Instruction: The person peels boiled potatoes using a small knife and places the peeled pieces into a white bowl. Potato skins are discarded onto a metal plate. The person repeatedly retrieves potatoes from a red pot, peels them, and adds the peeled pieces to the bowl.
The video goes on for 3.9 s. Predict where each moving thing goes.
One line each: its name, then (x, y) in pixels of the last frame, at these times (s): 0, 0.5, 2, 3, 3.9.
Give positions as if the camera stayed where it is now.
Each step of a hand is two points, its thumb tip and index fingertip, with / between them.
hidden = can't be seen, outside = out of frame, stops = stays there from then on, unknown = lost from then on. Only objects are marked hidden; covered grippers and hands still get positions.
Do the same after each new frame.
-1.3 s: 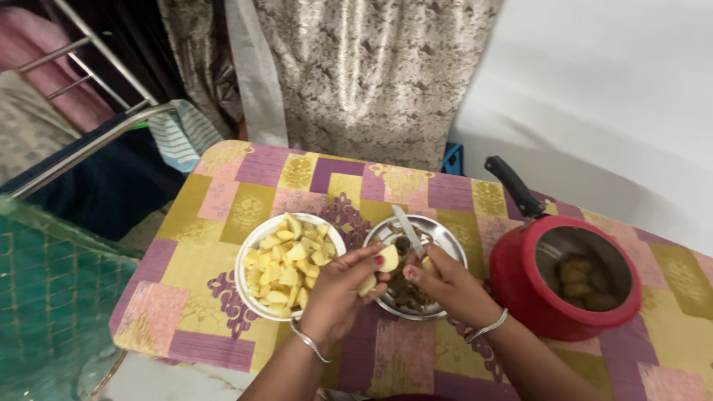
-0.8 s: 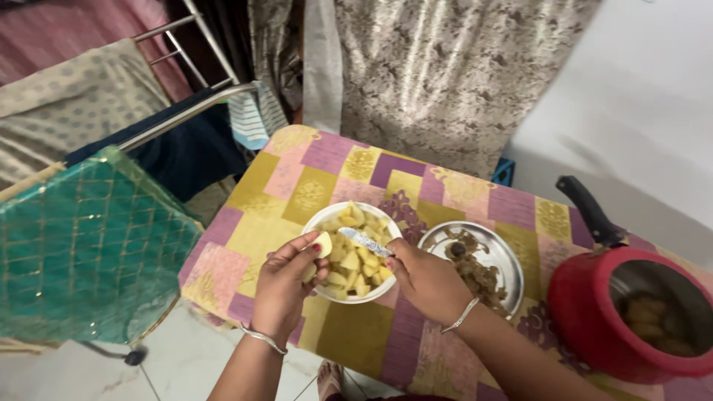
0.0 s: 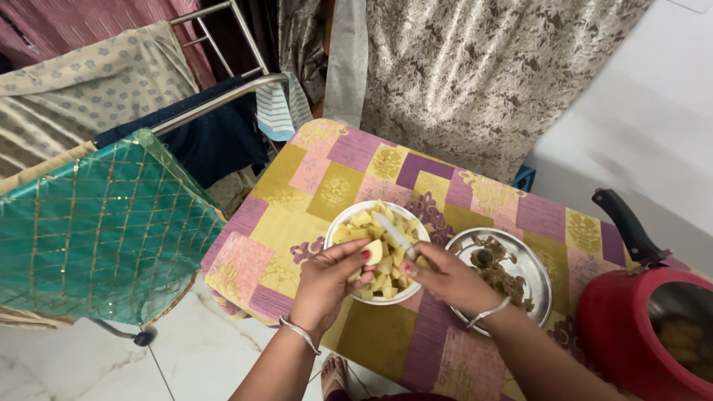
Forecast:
small knife: (398, 237) (375, 237) (401, 230) (396, 222) (377, 242)
peeled potato piece: (372, 253) (380, 252) hidden (389, 236) (385, 243)
left hand: (361, 256)/(367, 244) (368, 256)/(375, 248) (342, 218)/(345, 197) (375, 244)/(385, 233) (367, 249)/(372, 236)
right hand: (406, 270)/(407, 271) (389, 263)/(393, 276) (401, 245)/(430, 247) (396, 252)/(397, 250) (387, 261)/(400, 272)

